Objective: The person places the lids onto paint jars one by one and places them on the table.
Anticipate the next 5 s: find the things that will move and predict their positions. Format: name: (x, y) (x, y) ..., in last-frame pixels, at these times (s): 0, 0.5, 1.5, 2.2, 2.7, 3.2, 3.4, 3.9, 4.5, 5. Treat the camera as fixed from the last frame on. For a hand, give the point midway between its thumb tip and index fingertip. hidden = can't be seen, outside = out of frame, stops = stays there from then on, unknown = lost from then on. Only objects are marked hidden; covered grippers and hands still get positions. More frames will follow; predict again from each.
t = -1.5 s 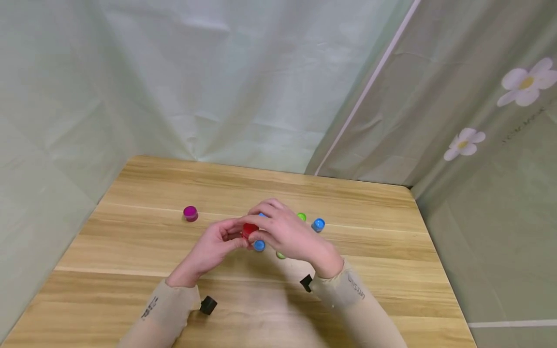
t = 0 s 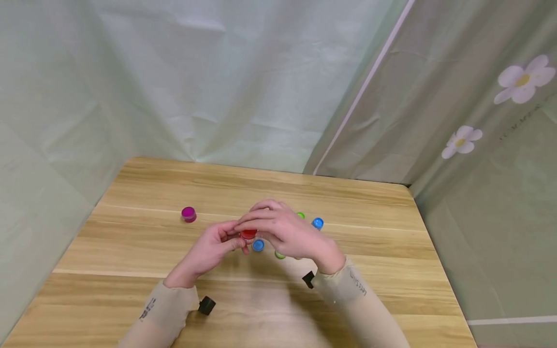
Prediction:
red paint jar: (248, 238) (247, 238) (246, 236) (245, 234) (244, 233) (228, 223) (218, 218) (203, 212) stops
red jar lid: (249, 233) (248, 233) (248, 230) (246, 229) (245, 227) (227, 218) (217, 214) (202, 208) (203, 213) (203, 212)
left hand: (241, 236) (241, 235) (241, 235) (240, 232) (238, 230) (224, 221) (213, 215) (195, 212) stops
right hand: (236, 230) (236, 235) (235, 234) (233, 231) (233, 228) (244, 224) (247, 226) (249, 232) (249, 235) (248, 237)

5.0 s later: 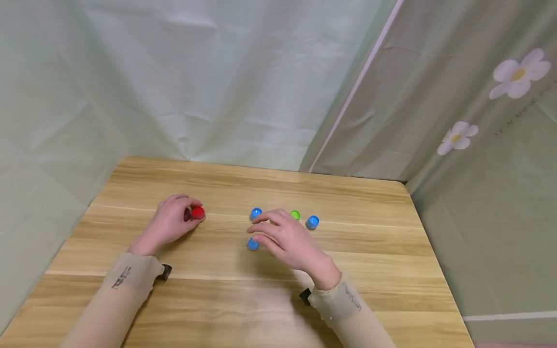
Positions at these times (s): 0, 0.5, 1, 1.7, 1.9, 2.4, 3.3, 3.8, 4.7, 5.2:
blue paint jar: (256, 214) (256, 214) (256, 214) (256, 214) (256, 214) (256, 214) (256, 214) (255, 214) (251, 211) (242, 206)
left hand: (190, 214) (191, 213) (190, 213) (198, 205) (204, 204) (236, 211) (248, 214) (248, 216) (245, 213) (236, 208)
right hand: (242, 237) (242, 238) (242, 239) (254, 239) (258, 239) (266, 241) (263, 246) (262, 245) (260, 248) (261, 244)

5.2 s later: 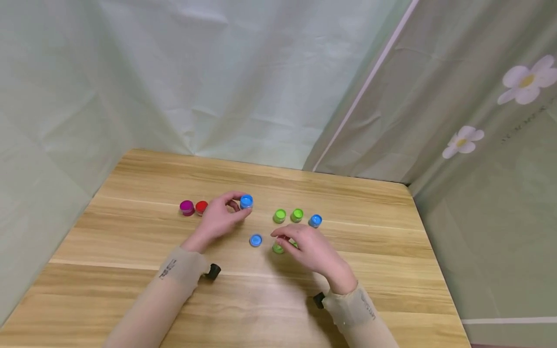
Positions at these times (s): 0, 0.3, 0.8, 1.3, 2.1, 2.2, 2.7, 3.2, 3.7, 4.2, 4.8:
blue paint jar: (246, 202) (235, 197) (225, 202) (224, 204) (226, 205) (226, 204) (228, 205) (233, 209) (238, 213) (243, 215) (242, 221)
blue jar lid: (256, 241) (256, 241) (256, 241) (255, 240) (255, 240) (255, 240) (258, 237) (264, 213) (262, 206) (258, 203) (249, 213)
left hand: (239, 204) (230, 199) (219, 204) (219, 207) (220, 207) (220, 207) (222, 208) (228, 212) (233, 216) (237, 218) (238, 220)
right hand: (264, 240) (258, 239) (248, 239) (240, 240) (242, 241) (241, 241) (241, 239) (249, 213) (248, 206) (242, 203) (236, 214)

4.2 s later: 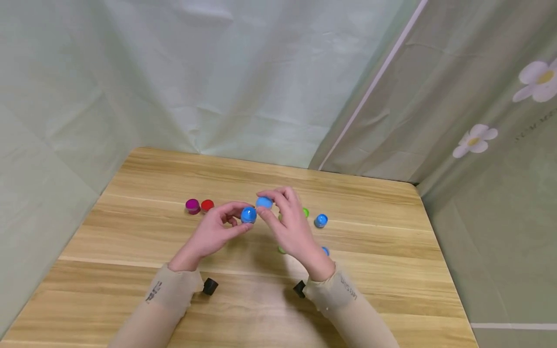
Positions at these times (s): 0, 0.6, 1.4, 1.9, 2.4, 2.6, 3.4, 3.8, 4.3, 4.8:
blue paint jar: (249, 216) (248, 221) (250, 225) (251, 224) (251, 228) stops
blue jar lid: (264, 203) (255, 213) (253, 221) (255, 219) (254, 224) stops
left hand: (242, 218) (243, 220) (245, 222) (245, 224) (246, 225) stops
right hand: (247, 203) (241, 214) (242, 221) (242, 218) (240, 224) stops

